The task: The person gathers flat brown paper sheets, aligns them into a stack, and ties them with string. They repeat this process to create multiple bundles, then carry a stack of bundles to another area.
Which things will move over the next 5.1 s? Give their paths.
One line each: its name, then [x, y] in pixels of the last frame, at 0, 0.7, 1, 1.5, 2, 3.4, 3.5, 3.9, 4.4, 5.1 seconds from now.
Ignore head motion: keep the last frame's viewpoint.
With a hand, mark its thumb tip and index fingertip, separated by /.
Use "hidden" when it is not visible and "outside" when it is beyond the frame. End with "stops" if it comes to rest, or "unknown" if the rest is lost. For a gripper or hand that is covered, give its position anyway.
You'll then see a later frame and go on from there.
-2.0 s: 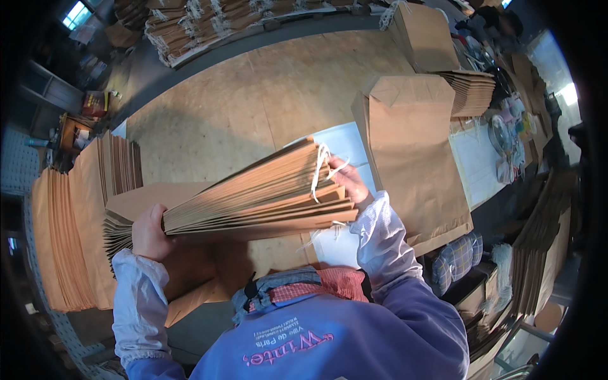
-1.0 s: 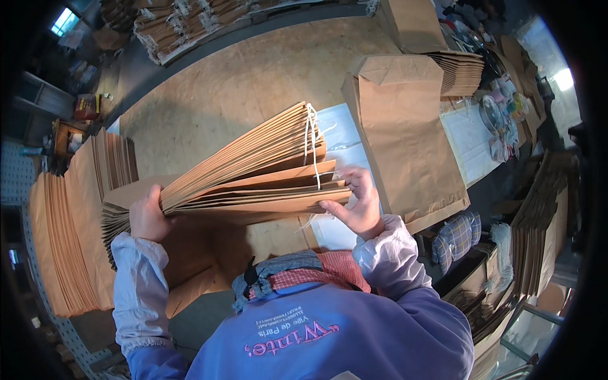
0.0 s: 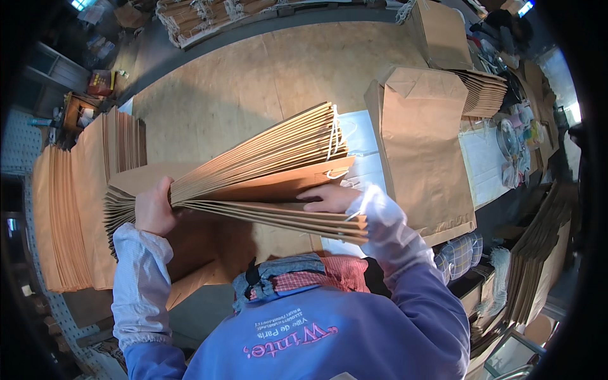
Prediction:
stack of brown paper bags: [245, 185] [243, 181] [240, 175] [240, 182] [238, 184] [165, 222] [163, 221] [162, 215] [195, 188] [236, 190]
left hand: [186, 210]/[172, 186] [186, 211]/[172, 188] [185, 208]/[170, 188] [188, 212]/[174, 187] [189, 213]/[174, 193] [199, 208]/[194, 202] [199, 208]/[193, 197] [198, 207]/[194, 196] [187, 201]/[184, 197] [195, 210]/[182, 191]
right hand: [306, 205]/[301, 195] [327, 181]/[333, 165] [351, 173]/[356, 130] [361, 128]/[335, 109] [353, 116]/[332, 103] [164, 205]/[169, 198] [162, 203]/[166, 197] [163, 198]/[169, 191] [208, 171]/[186, 120] [396, 115]/[372, 90]

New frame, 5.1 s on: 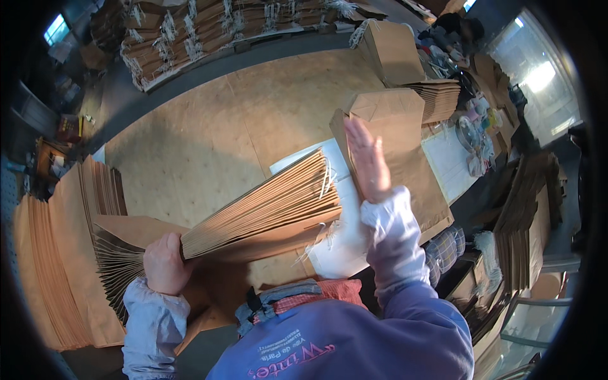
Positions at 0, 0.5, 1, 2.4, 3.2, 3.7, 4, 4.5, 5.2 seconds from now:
right hand: [372, 144]/[345, 123] [341, 180]/[336, 152] [320, 209]/[329, 174] [305, 179]/[311, 176] [350, 164]/[320, 148] [376, 173]/[374, 156] [336, 205]/[342, 177] [338, 215]/[335, 203] [318, 196]/[323, 190]

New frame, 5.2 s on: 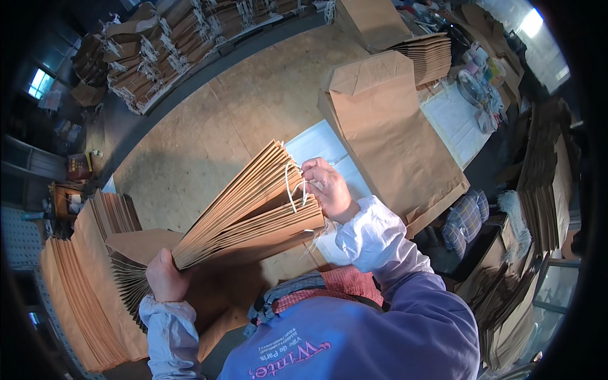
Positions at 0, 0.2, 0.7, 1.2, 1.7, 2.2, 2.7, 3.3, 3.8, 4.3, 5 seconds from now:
stack of brown paper bags: [223, 230] [223, 229] [222, 230] [222, 230] [221, 230] [225, 232] [224, 231] [224, 233] [202, 261] [194, 291] [243, 276]
left hand: [194, 267]/[175, 255] [194, 267]/[175, 254] [194, 268]/[175, 253] [194, 269]/[176, 255] [196, 265]/[176, 261] [195, 266]/[176, 257] [197, 267]/[176, 260] [196, 267]/[179, 257] [193, 265]/[185, 263] [156, 299]/[155, 295] [206, 283]/[195, 268]
right hand: [300, 187]/[303, 180] [303, 185]/[304, 177] [304, 179]/[298, 157] [300, 159]/[288, 136] [295, 170]/[292, 159] [281, 161]/[278, 156] [280, 162]/[286, 157] [325, 142]/[301, 128] [219, 250]/[198, 236] [239, 265]/[228, 257] [309, 263]/[301, 250]

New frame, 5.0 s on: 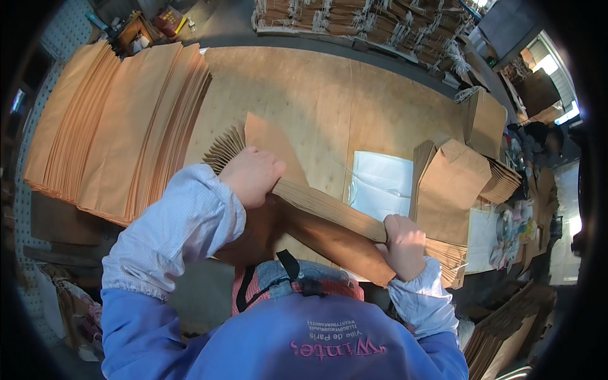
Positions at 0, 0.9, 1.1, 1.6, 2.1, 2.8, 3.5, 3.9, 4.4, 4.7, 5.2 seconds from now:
stack of brown paper bags: [318, 217] [275, 199] [271, 201] [266, 206] [265, 207] [271, 206] [264, 209] [262, 207] [249, 211] [246, 210] [246, 206]
left hand: [268, 197]/[272, 176] [236, 251]/[214, 204] [228, 254]/[212, 212] [190, 201]/[206, 176] [183, 159]/[213, 145] [248, 122]/[263, 129] [209, 129]/[222, 129] [204, 285]/[203, 279] [214, 265]/[217, 262] [210, 258]/[207, 260] [203, 235]/[203, 226]
right hand: [374, 245]/[387, 229] [279, 205]/[286, 189] [277, 203]/[288, 186] [279, 204]/[290, 189] [277, 207]/[287, 193] [278, 207]/[286, 194] [282, 203]/[271, 166] [272, 203]/[267, 162] stops

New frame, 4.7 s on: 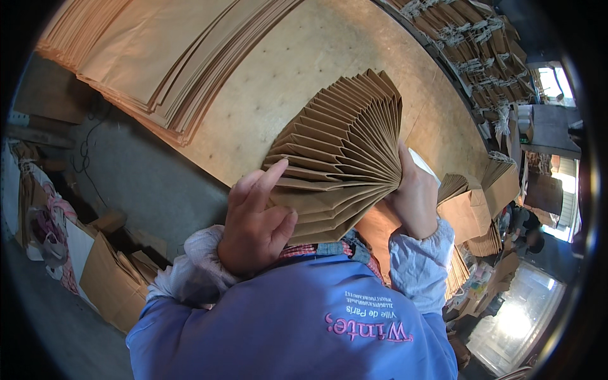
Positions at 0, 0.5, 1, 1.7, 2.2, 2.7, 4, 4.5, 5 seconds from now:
stack of brown paper bags: [361, 176] [362, 171] [365, 166] [365, 163] [364, 160] [365, 161] [366, 167] [385, 191] [384, 202]
single brown paper bag: hidden hidden hidden hidden hidden hidden hidden [349, 143] [383, 105]
left hand: [290, 213]/[283, 213] [296, 182]/[298, 169] [305, 154]/[302, 140] [317, 133]/[312, 126] [328, 116]/[319, 114] [341, 109]/[335, 108] [366, 98]/[352, 98] [353, 188]/[380, 160] [359, 185]/[366, 177]
right hand: [376, 175]/[397, 139] [378, 178]/[397, 138] [381, 180]/[397, 143] [384, 180]/[398, 143] [381, 183]/[397, 145] [382, 181]/[396, 146] [380, 188]/[390, 148] [400, 194]/[407, 170] [458, 107]/[460, 97]

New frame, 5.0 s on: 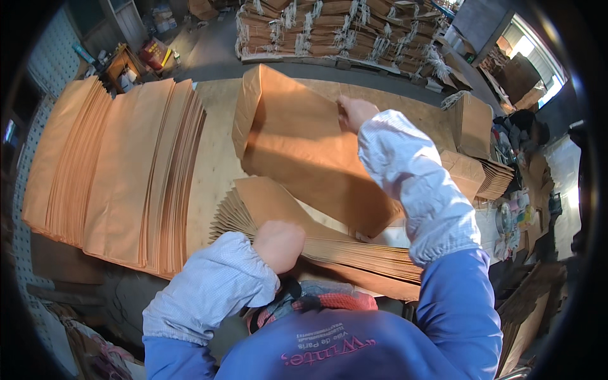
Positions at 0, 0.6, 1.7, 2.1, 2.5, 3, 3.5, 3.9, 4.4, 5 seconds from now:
stack of brown paper bags: [318, 252] [347, 250] [333, 299] [330, 319] [346, 341] [406, 377] [469, 340] [499, 275] [504, 295] [462, 221]
single brown paper bag: [313, 157] [327, 168] stops
left hand: [287, 253]/[290, 244] [283, 236]/[287, 233] [278, 251]/[264, 239] [281, 267]/[265, 260] [292, 281]/[268, 268] [424, 306]/[394, 288] [496, 237]/[469, 231] [503, 173]/[478, 179] [504, 275]/[495, 267] [442, 229]/[434, 231]
right hand: [341, 120]/[339, 109] [338, 248]/[314, 257] [275, 352]/[277, 337] [261, 352]/[273, 338] outside outside outside [544, 274]/[541, 259] [529, 249]/[521, 244] [481, 229]/[478, 223]

